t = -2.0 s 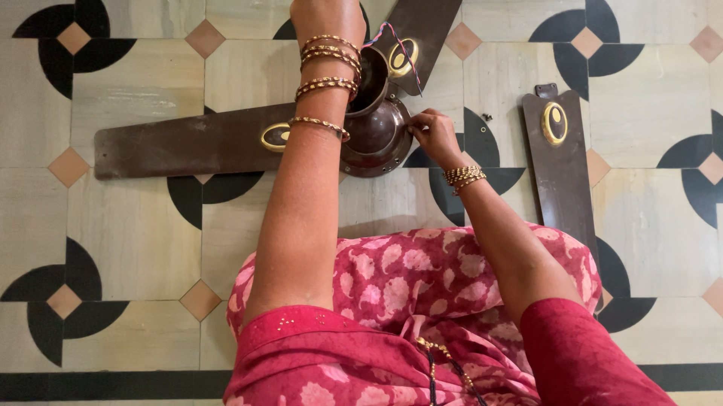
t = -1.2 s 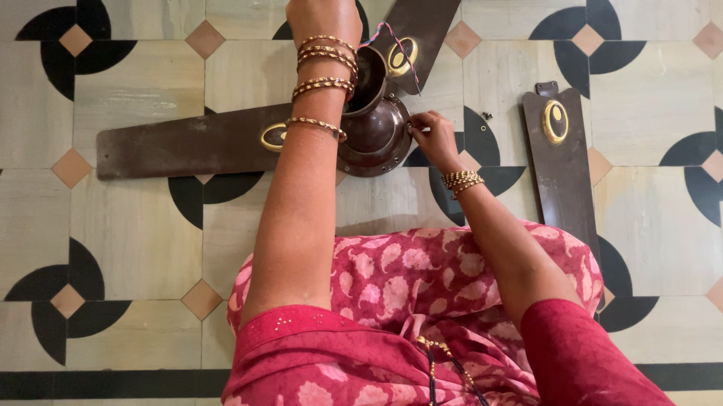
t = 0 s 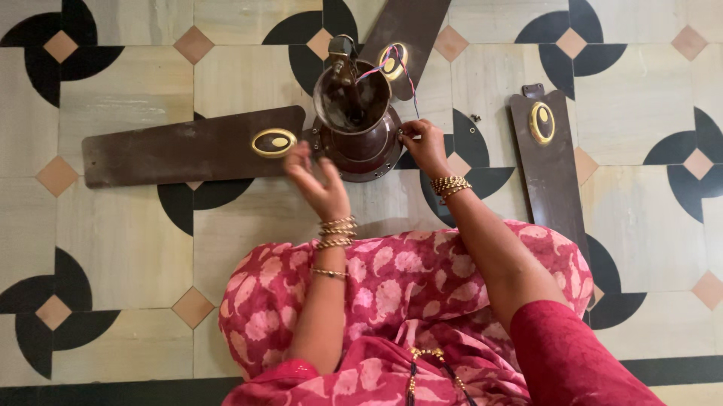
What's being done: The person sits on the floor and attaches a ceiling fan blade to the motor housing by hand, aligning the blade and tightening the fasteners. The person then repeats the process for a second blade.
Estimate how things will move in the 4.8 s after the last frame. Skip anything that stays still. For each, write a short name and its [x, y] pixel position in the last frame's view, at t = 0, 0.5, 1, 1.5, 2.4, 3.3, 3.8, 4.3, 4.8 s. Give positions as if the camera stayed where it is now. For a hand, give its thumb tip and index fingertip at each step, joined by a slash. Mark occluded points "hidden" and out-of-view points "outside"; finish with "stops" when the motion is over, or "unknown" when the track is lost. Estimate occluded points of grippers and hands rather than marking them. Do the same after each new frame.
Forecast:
left hand: [323, 156]/[304, 141] [378, 114]/[350, 101] [372, 109]/[346, 100] [373, 132]/[320, 123] [418, 106]/[413, 92] [384, 82]/[361, 42] stops

